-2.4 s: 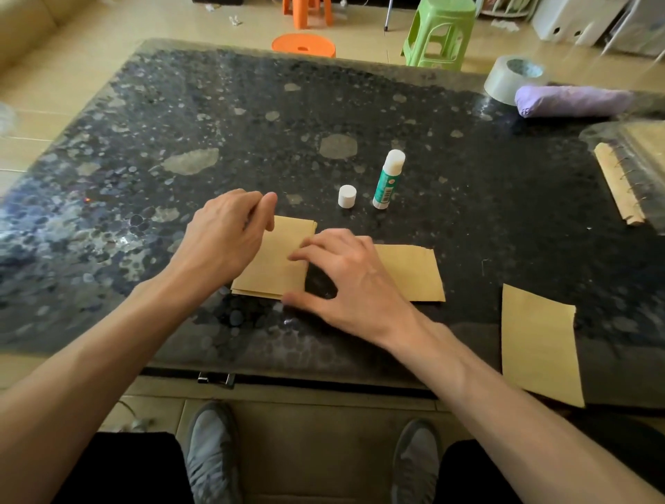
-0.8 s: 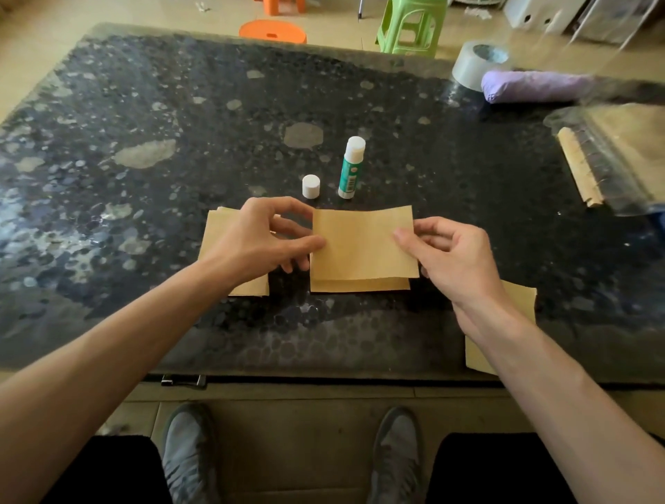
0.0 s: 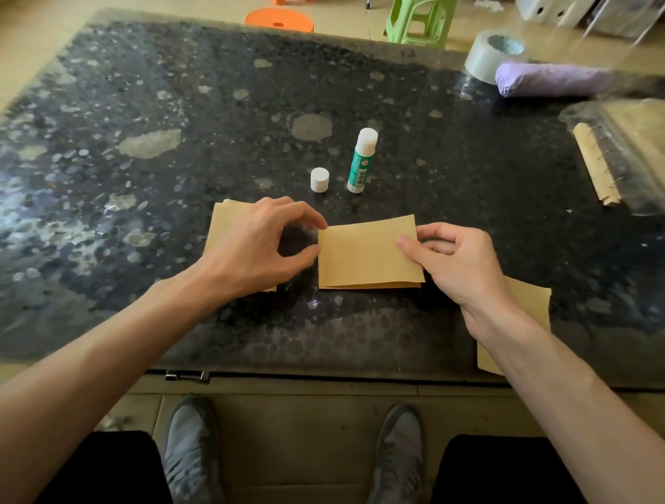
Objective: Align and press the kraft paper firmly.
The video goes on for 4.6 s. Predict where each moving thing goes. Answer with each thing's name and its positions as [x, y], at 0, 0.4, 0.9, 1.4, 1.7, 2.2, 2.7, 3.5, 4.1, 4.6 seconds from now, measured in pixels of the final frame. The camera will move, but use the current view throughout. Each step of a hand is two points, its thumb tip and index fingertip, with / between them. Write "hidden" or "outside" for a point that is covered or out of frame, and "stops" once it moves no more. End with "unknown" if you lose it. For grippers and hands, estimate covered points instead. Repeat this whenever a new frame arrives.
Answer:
kraft paper sheet: [369, 253] [368, 254] [368, 255] [368, 256] [367, 257] [366, 258] [367, 259] [355, 255] stops
left hand: [320, 247]/[325, 227] [333, 272]/[329, 230] [331, 268]/[327, 226] [333, 274]/[328, 229] [331, 276]/[328, 231] [333, 279]/[329, 231] [333, 279]/[328, 230] [334, 281]/[324, 222] [304, 230]/[327, 214] [278, 244]/[321, 244]
right hand: [402, 234]/[406, 231] [400, 235]/[406, 231] [399, 236]/[404, 231] [398, 237]/[406, 232] [399, 240]/[404, 235] [394, 243]/[408, 233] [394, 248]/[404, 238] [329, 253]/[324, 220] [340, 269]/[320, 236] [340, 284]/[320, 252]

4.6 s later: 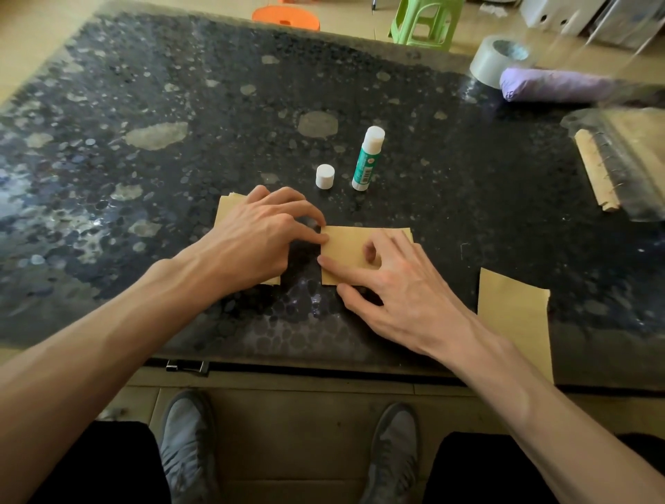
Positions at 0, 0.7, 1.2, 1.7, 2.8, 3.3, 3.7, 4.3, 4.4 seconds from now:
left hand: [283, 238]/[325, 240] [324, 256]/[324, 240] [330, 268]/[327, 238] [331, 268]/[329, 239] [334, 270]/[323, 228] stops
right hand: [344, 279]/[324, 248] [334, 271]/[357, 258] [351, 277]/[371, 251] [411, 283]/[418, 247] [377, 249]/[367, 225] [402, 246]/[404, 221] [406, 256]/[409, 231] [383, 266]/[384, 237] [405, 265]/[415, 238]

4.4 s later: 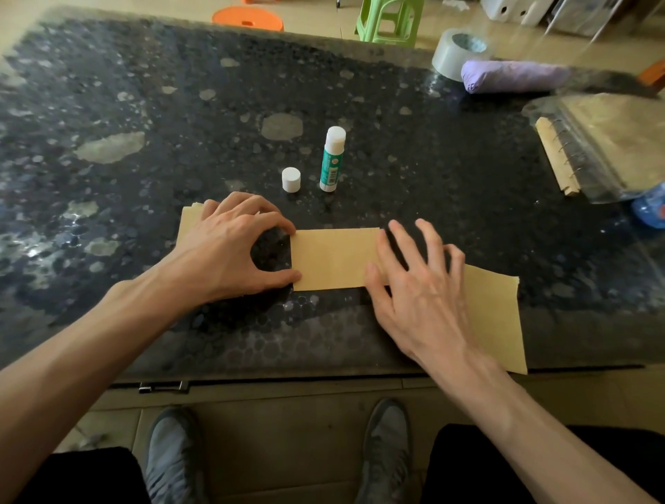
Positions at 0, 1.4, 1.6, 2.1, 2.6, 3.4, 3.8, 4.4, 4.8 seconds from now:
kraft paper sheet: [337, 259] [341, 255] [336, 243] [340, 249] [334, 261] [336, 250] [328, 241] stops
left hand: [301, 276]/[294, 231] [317, 286]/[311, 205] [324, 252]/[300, 195] [315, 215]/[317, 216] [328, 221]/[328, 222] [312, 209]/[313, 213] [298, 198]/[299, 199] [297, 194]/[299, 195] [320, 219]/[315, 220]
right hand: [376, 264]/[386, 236] [356, 242]/[375, 199] [358, 231]/[368, 204] [351, 223]/[354, 225] [337, 228]/[337, 227] [355, 213]/[358, 221] [369, 209]/[371, 211] [364, 203]/[371, 206] [345, 215]/[349, 211]

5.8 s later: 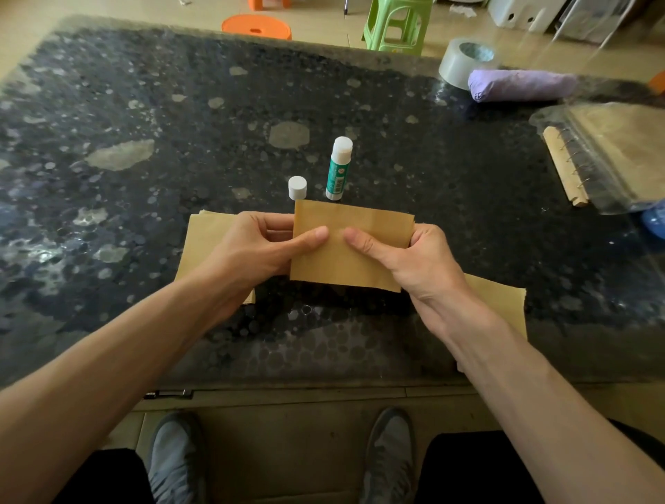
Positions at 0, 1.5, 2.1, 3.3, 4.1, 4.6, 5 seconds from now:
kraft paper sheet: [350, 246] [334, 238] [351, 239] [343, 219] [326, 220] [343, 226] [354, 223]
left hand: [326, 228]/[329, 228] [328, 232]/[323, 235] [327, 232]/[329, 236] [312, 226]/[314, 229] [326, 235]/[322, 232] [329, 240]/[329, 243] [330, 243]/[330, 243]
right hand: [346, 231]/[357, 229] [347, 233]/[354, 223] [347, 235]/[359, 229] [370, 221]/[377, 219] [364, 224]/[363, 221] [345, 232]/[352, 230] [343, 238]/[355, 235]

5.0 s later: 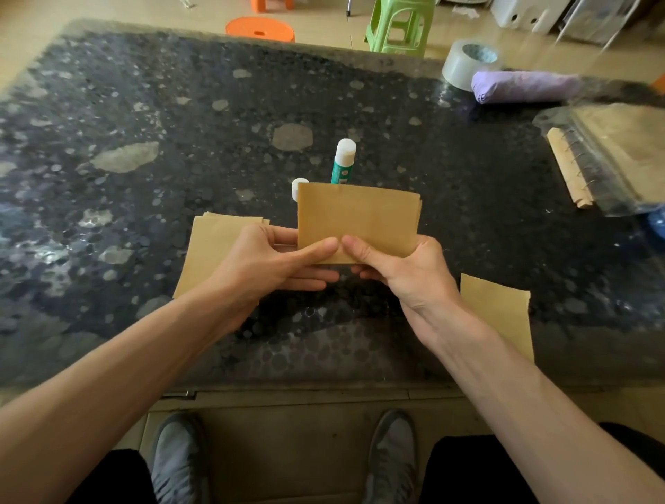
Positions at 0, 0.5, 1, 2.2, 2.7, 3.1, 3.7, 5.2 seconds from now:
kraft paper sheet: [357, 225] [363, 223] [352, 217] [338, 211] [337, 216] [340, 220] [345, 217] [348, 266]
left hand: [333, 245]/[334, 245] [332, 251]/[333, 254] [327, 250]/[328, 249] [315, 243]/[314, 246] [333, 244]/[334, 246] [321, 241]/[321, 242] [311, 237]/[315, 245] [312, 226]/[316, 228]
right hand: [347, 240]/[359, 237] [344, 252]/[354, 246] [357, 245]/[361, 241] [384, 235]/[379, 229] [352, 248]/[354, 235] [348, 252]/[352, 246] [376, 237]/[373, 232] [383, 235]/[384, 225]

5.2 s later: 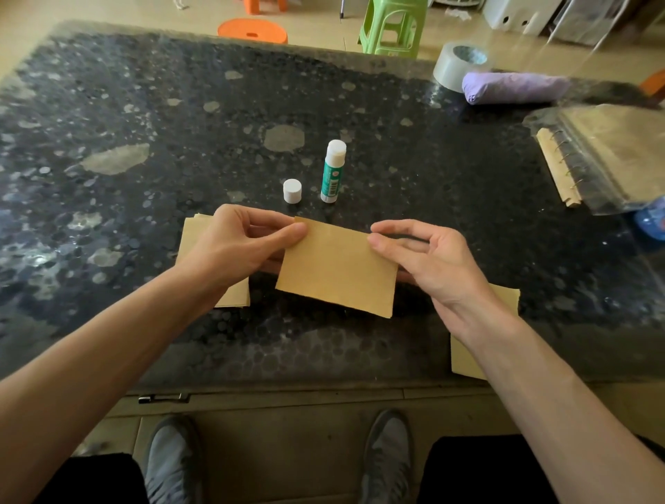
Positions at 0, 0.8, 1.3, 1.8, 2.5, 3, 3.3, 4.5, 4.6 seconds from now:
kraft paper sheet: [339, 266] [342, 273] [338, 282] [328, 292] [335, 247] [335, 224] [354, 263] [486, 331] [486, 331]
left hand: [303, 227]/[307, 229] [313, 243]/[317, 245] [319, 245]/[321, 249] [327, 244]/[329, 249] [308, 239]/[312, 241] [301, 234]/[305, 237] [320, 252]/[324, 256] [482, 319]/[456, 265] [479, 320]/[456, 267]
right hand: [373, 235]/[374, 225] [364, 245]/[363, 241] [352, 248]/[352, 247] [337, 256]/[338, 253] [370, 230]/[366, 228] [360, 244]/[360, 235] [373, 236]/[380, 206] [490, 318]/[518, 285] [485, 320]/[516, 282]

